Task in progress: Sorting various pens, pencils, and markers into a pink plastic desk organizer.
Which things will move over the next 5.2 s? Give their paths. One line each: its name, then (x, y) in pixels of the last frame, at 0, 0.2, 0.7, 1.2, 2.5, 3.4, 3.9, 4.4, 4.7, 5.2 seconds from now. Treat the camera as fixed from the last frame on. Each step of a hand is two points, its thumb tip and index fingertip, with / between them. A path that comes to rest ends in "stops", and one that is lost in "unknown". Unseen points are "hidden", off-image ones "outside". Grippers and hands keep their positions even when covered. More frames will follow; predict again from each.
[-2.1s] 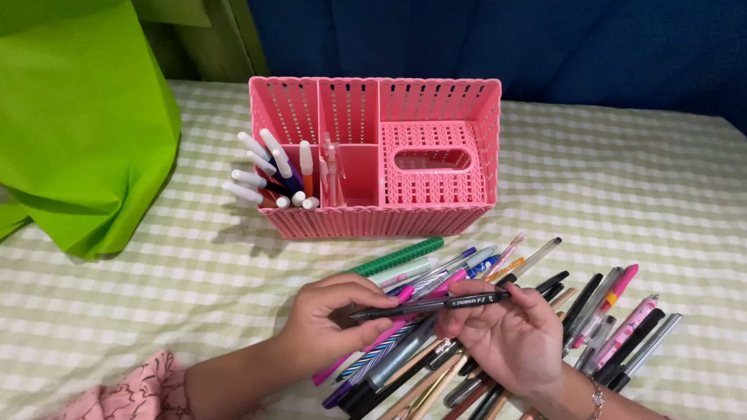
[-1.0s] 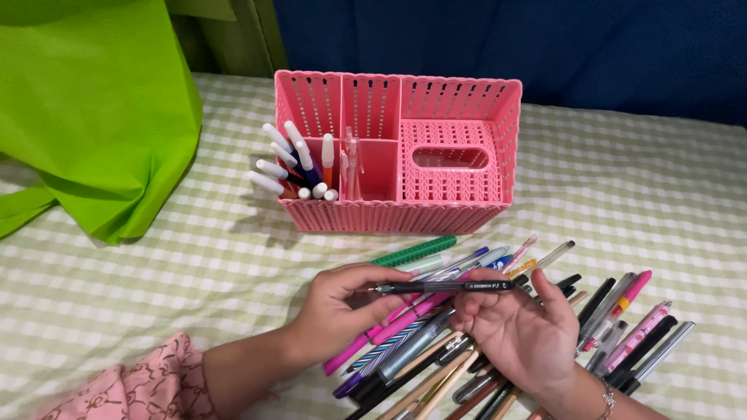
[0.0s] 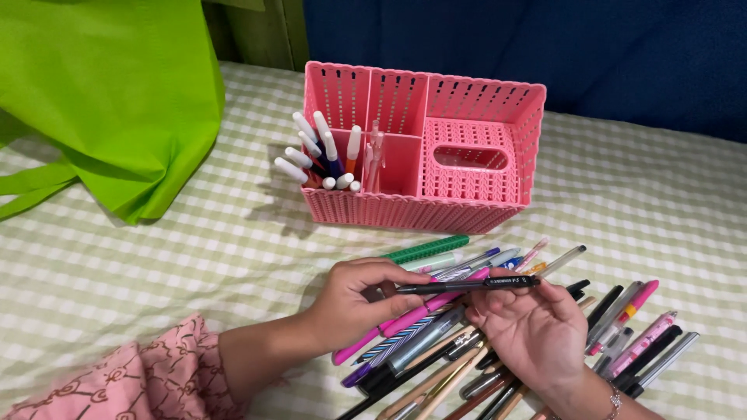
left hand: (416, 304)/(426, 280) (412, 297)/(417, 279) (408, 295)/(409, 291) (407, 293)/(407, 291) (408, 288)/(417, 266) (414, 310)/(430, 285) (414, 298)/(429, 277) (412, 299)/(424, 278) (414, 300)/(425, 280) (416, 309)/(427, 286)
right hand: (542, 279)/(500, 280) (549, 275)/(492, 270) (555, 279)/(494, 270) (541, 279)/(496, 277) (537, 274)/(487, 274) (532, 276)/(494, 275) (541, 284)/(494, 279) (538, 280)/(496, 277) (545, 278)/(504, 293) (547, 279)/(487, 262)

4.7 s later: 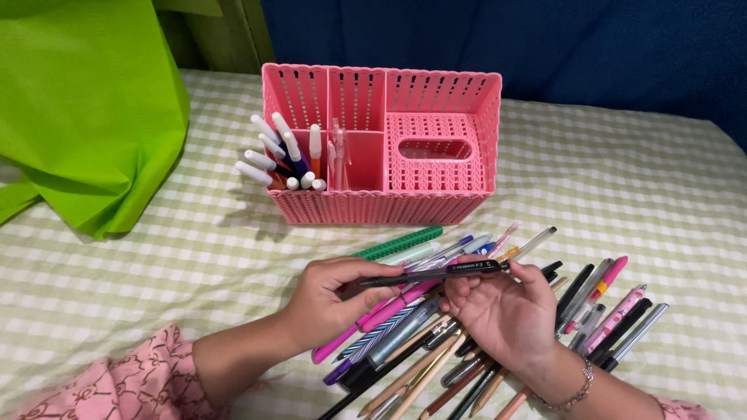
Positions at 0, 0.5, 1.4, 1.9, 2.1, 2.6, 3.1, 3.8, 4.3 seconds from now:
left hand: (388, 293)/(398, 272) (390, 302)/(400, 278) (389, 300)/(399, 278) (390, 303)/(400, 278) (390, 304)/(399, 280) (385, 295)/(391, 282) (380, 285)/(373, 309) (391, 289)/(396, 267) (387, 287)/(391, 270)
right hand: (514, 260)/(476, 278) (516, 262)/(458, 249) (510, 263)/(465, 260) (512, 262)/(464, 263) (513, 263)/(465, 265) (505, 261)/(471, 266) (518, 264)/(467, 265) (526, 257)/(485, 254) (512, 271)/(484, 260)

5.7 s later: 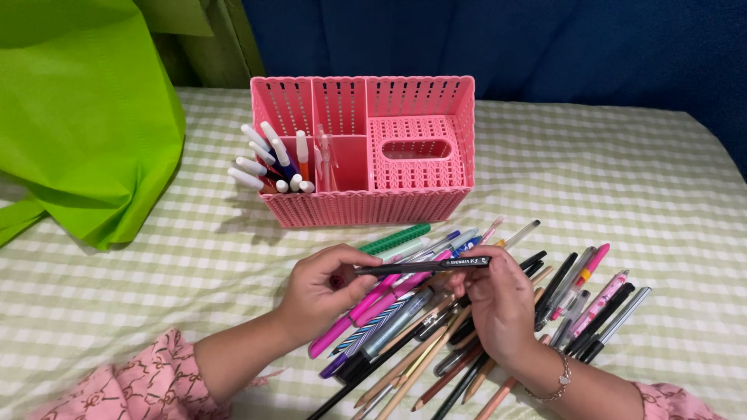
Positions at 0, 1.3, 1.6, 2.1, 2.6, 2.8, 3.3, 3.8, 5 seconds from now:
black retractable pen: (423, 266) (423, 269) (418, 263) (417, 265) (429, 266) (435, 261) (513, 178) (334, 130) (340, 160)
left hand: (370, 283)/(372, 265) (376, 292)/(380, 268) (371, 276)/(378, 257) (371, 275)/(376, 258) (372, 275)/(377, 265) (369, 278)/(373, 260) (363, 277)/(372, 270) (365, 289)/(374, 282) (379, 268)/(386, 262)
right hand: (500, 259)/(468, 255) (496, 254)/(465, 254) (492, 257)/(464, 251) (492, 255)/(462, 255) (487, 267)/(466, 256) (472, 276)/(471, 252) (525, 190)/(533, 160) (302, 127)/(305, 73) (615, 269)/(613, 260)

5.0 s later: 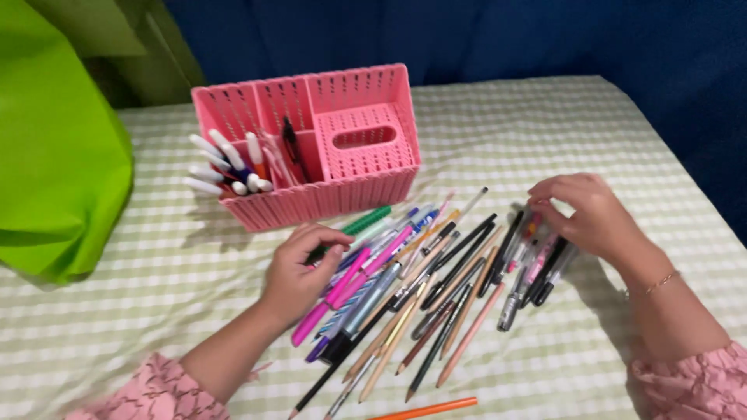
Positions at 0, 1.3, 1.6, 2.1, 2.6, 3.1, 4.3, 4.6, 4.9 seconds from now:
pink and clear pen with yellow band: (525, 238) (489, 189) (332, 250) (328, 261) (329, 278) (354, 303) (380, 241) stops
left hand: (339, 249)/(344, 241) (335, 264)/(335, 235) (331, 264)/(330, 239) (318, 262)/(330, 246) (321, 276)/(336, 238) (342, 295)/(357, 263) (327, 270)/(323, 257) (326, 269)/(324, 257) (326, 266)/(322, 252)
right hand: (541, 205)/(538, 197) (552, 193)/(554, 184) (393, 245)/(385, 237) (370, 297)/(365, 276) (379, 286)/(373, 247) (392, 279)/(391, 255) (446, 211)/(405, 224) (441, 210)/(417, 216) (441, 212)/(415, 214)

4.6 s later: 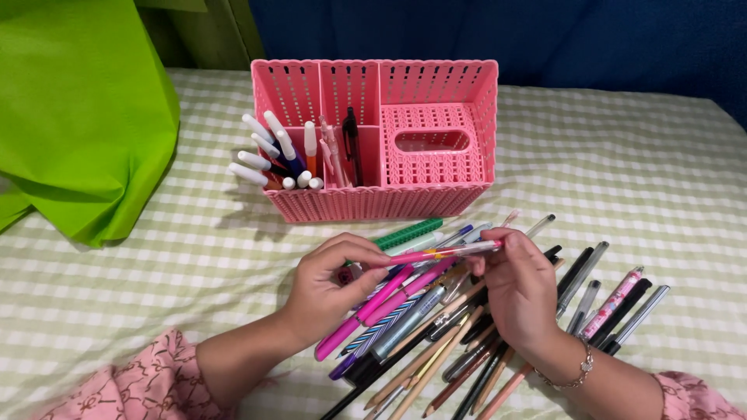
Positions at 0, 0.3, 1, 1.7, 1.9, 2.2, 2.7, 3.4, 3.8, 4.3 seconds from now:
right hand: (517, 238)/(487, 237) (519, 241)/(486, 235) (514, 249)/(486, 228) (512, 252)/(508, 242) (509, 248)/(508, 237) (506, 245)/(505, 230) (511, 246)/(518, 238) (496, 253)/(519, 235) (495, 252)/(516, 248) (489, 263)/(508, 252)

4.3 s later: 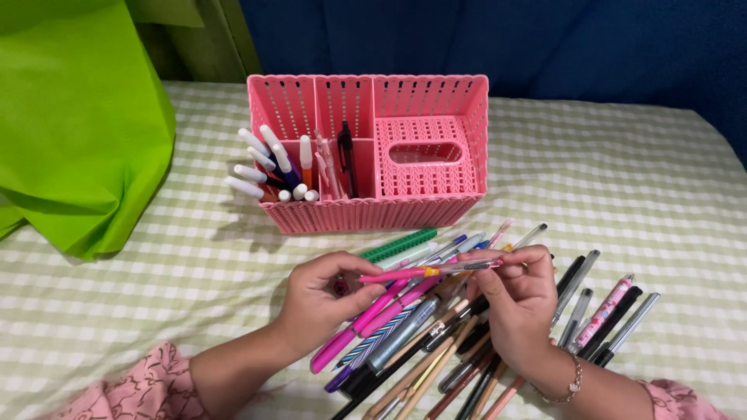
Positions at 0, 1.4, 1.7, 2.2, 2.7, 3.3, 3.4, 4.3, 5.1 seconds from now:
pink and clear pen with yellow band: (433, 271) (422, 266) (423, 265) (416, 265) (412, 264) (409, 262) (409, 263) (415, 263) (419, 263)
left hand: (377, 291)/(376, 275) (366, 277)/(368, 260) (364, 276)/(366, 259) (359, 267)/(361, 254) (361, 269)/(363, 245) (361, 266)/(363, 248) (362, 267)/(362, 249) (369, 271)/(368, 254) (374, 276)/(376, 255)
right hand: (487, 271)/(506, 259) (485, 271)/(498, 267) (485, 271)/(504, 265) (482, 276)/(474, 264) (475, 278)/(472, 264) (476, 274)/(461, 258) (475, 276)/(460, 262) (472, 273)/(464, 253) (476, 271)/(467, 256)

